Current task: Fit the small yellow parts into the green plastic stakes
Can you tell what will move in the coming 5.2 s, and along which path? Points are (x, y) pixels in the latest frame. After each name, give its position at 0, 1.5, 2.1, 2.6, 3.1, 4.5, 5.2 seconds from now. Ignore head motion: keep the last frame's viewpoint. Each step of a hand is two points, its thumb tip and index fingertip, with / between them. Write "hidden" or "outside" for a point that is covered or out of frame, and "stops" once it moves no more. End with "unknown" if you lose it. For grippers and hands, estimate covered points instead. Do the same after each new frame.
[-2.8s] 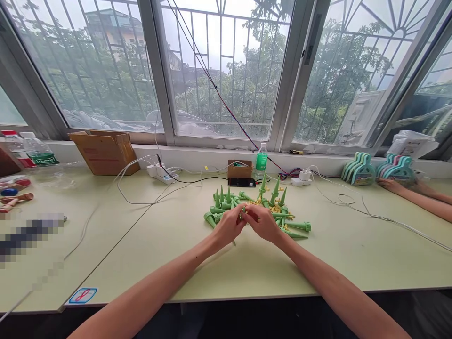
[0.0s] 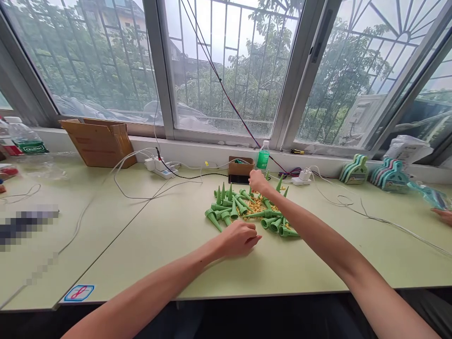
green plastic stake: (244, 194) (242, 194) (250, 195) (242, 206) stops
left hand: (260, 237)/(248, 246) (258, 239)/(247, 247) (251, 215)/(244, 225) (245, 202)/(242, 197) (244, 203)/(240, 199) (245, 208)/(242, 206) (244, 207)/(238, 207)
right hand: (249, 182)/(250, 185) (248, 194)/(242, 192) (251, 202)/(251, 191) (245, 210)/(244, 199) (243, 213)/(241, 200) (254, 203)/(251, 200) (246, 217)/(246, 216)

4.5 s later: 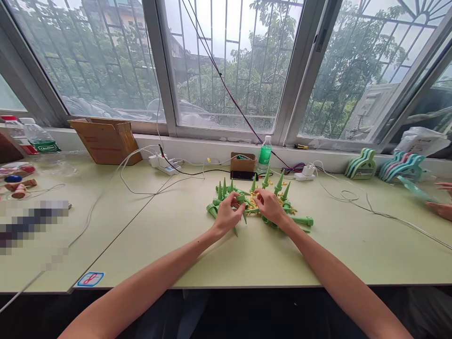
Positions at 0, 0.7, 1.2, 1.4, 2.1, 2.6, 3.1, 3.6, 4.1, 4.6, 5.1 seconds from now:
small yellow valve part: hidden hidden hidden hidden hidden hidden (249, 211) (248, 197) (245, 199) stops
right hand: (255, 198)/(253, 195) (247, 212)/(248, 212) (247, 213)/(248, 213) (247, 213)/(247, 215) (247, 216)/(244, 216) (245, 216)/(242, 217) (243, 210)/(245, 216) (251, 197)/(249, 201) stops

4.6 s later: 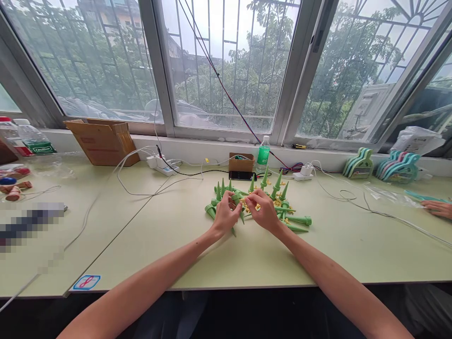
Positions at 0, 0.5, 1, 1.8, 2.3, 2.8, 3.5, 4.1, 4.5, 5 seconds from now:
small yellow valve part: (244, 200) (243, 200) (244, 196) (246, 196) (249, 195) (251, 194) (249, 195) stops
left hand: (243, 202)/(237, 199) (243, 202)/(237, 199) (243, 202)/(240, 198) (236, 192)/(240, 195) (243, 197)/(242, 194) (246, 202)/(246, 196) (247, 206)/(248, 200) (238, 193)/(238, 198) (243, 198)/(242, 206) (245, 202)/(242, 202)

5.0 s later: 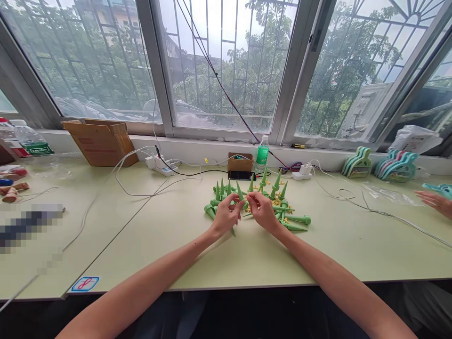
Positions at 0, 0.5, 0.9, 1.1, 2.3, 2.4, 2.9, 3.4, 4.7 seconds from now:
green plastic stake: (241, 195) (241, 197) (241, 197) (244, 196) (241, 200) (242, 200) (245, 202) (246, 205) (240, 200)
left hand: (245, 201)/(241, 202) (244, 202)/(244, 201) (244, 202)/(244, 195) (242, 199)/(240, 193) (241, 194)/(240, 200) stops

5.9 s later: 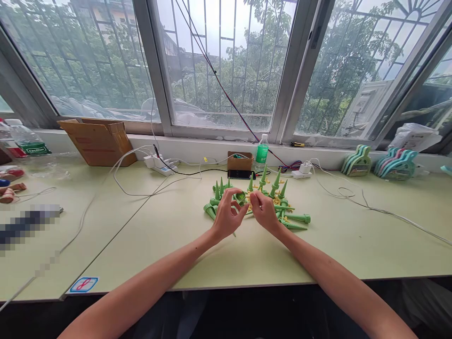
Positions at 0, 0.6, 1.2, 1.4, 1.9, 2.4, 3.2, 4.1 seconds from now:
left hand: (248, 204)/(242, 195) (239, 193)/(239, 203) (245, 199)/(240, 205) (246, 201)/(242, 204) (244, 200)/(246, 199) (242, 197)/(243, 191) (245, 200)/(242, 197) (247, 203)/(245, 196)

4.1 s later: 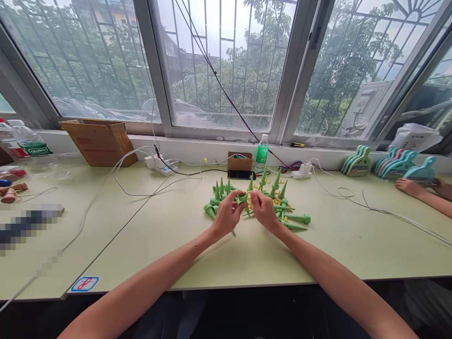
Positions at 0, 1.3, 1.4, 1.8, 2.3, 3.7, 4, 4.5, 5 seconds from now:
left hand: (247, 204)/(245, 196) (241, 194)/(243, 208) (241, 195)/(243, 208) (243, 197)/(240, 208) (245, 201)/(243, 205) (237, 194)/(239, 207) (242, 196)/(241, 209) (247, 203)/(241, 208) (248, 206)/(242, 201)

